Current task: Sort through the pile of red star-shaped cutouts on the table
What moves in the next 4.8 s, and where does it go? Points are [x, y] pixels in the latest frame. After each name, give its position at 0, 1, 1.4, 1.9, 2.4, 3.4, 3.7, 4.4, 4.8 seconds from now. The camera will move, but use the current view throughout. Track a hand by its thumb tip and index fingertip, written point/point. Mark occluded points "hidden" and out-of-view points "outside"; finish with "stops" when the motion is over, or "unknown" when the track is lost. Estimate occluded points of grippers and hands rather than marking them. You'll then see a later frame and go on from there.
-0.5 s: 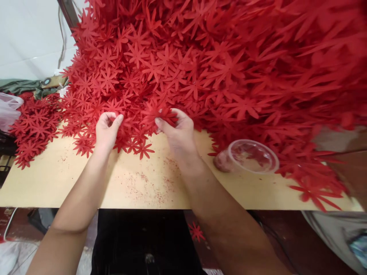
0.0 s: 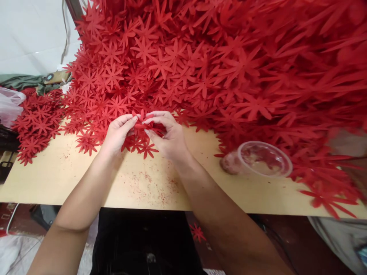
stack of red star-shaped cutouts: [143, 125] [146, 125] [150, 126] [149, 125] [163, 118] [150, 124] [155, 121] [159, 119] [148, 124]
left hand: [140, 116]/[139, 121] [151, 121]/[149, 120] [129, 111]/[123, 113] [149, 122]/[145, 118] [148, 126]/[143, 115] [152, 122]/[140, 132] [153, 128]/[146, 124] [145, 118]/[130, 130] [146, 116]/[134, 131]
right hand: [145, 130]/[145, 127] [150, 119]/[150, 130] [142, 127]/[148, 126] [144, 123]/[150, 126] [155, 114]/[159, 114] [141, 125]/[148, 125] [154, 116]/[158, 119] [154, 117]/[154, 122] [146, 122]/[153, 127]

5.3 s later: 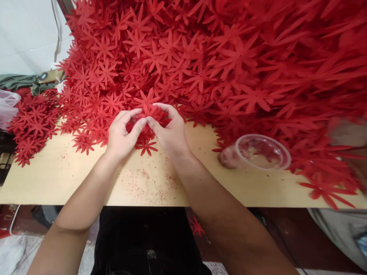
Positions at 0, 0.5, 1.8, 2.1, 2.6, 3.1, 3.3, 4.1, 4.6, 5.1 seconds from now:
stack of red star-shaped cutouts: [146, 108] [158, 114] [141, 116] [145, 118] [144, 118] [141, 119] [154, 113] [147, 119] [145, 115] [149, 110]
left hand: [147, 121]/[143, 112] [136, 114]/[126, 114] [142, 114]/[132, 126] [148, 118]/[141, 123] [145, 116]/[141, 119] [135, 112]/[128, 117] [133, 109]/[126, 122] [153, 119]/[150, 119] [133, 107]/[127, 116] [137, 114]/[129, 111]
right hand: [144, 117]/[153, 108] [150, 111]/[153, 112] [156, 107]/[152, 111] [143, 117]/[150, 122] [141, 122]/[144, 119] [146, 114]/[154, 120] [152, 109]/[155, 127] [142, 119]/[145, 126] [147, 112]/[156, 130] [149, 111]/[151, 124]

